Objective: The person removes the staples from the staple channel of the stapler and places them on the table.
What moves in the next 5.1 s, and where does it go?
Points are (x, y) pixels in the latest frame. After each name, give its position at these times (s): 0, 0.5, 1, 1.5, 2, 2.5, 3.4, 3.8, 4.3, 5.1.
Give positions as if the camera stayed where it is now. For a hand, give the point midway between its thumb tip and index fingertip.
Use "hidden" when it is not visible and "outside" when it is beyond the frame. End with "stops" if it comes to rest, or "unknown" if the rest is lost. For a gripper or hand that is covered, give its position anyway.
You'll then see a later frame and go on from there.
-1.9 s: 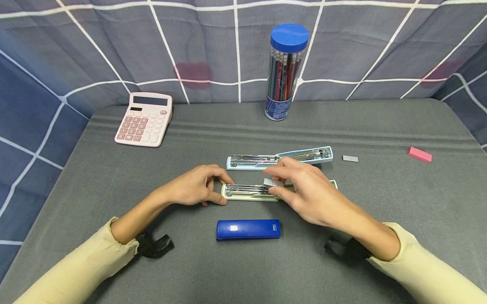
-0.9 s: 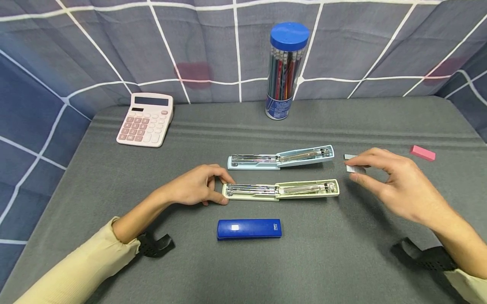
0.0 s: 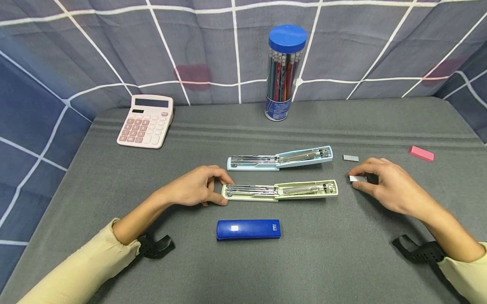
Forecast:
right hand: (352, 181) (350, 181) (350, 178) (292, 202) (254, 230) (253, 232) (251, 235) (239, 237) (239, 236) (261, 233)

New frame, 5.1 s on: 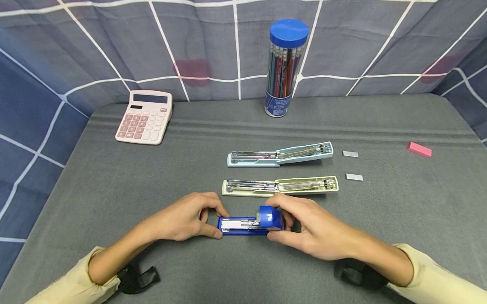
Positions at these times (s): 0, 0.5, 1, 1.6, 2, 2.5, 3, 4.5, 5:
dark blue stapler: (252, 223) (262, 223) (276, 225) (280, 225) (280, 225) (281, 225) hidden (281, 225) (281, 225)
right hand: (263, 229) (280, 230) (297, 230) (312, 232) (315, 231) (314, 232) (286, 223) (242, 239) (240, 237)

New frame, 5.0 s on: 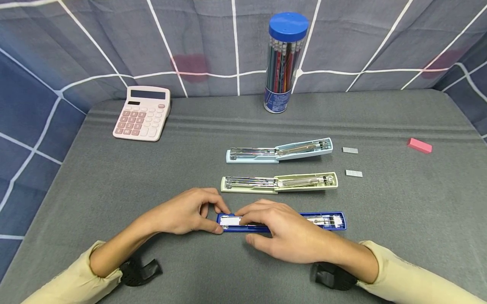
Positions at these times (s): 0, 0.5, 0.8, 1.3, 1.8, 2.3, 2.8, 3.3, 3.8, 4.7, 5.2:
silver staple strip: (231, 221) (227, 221) (225, 221) (227, 221) (233, 221) (230, 220) (239, 217) (252, 217) (285, 210) (350, 201) (357, 197)
right hand: (239, 235) (232, 236) (229, 235) (220, 226) (224, 226) (225, 221) (233, 218) (241, 222) (275, 216) (343, 207) (350, 202)

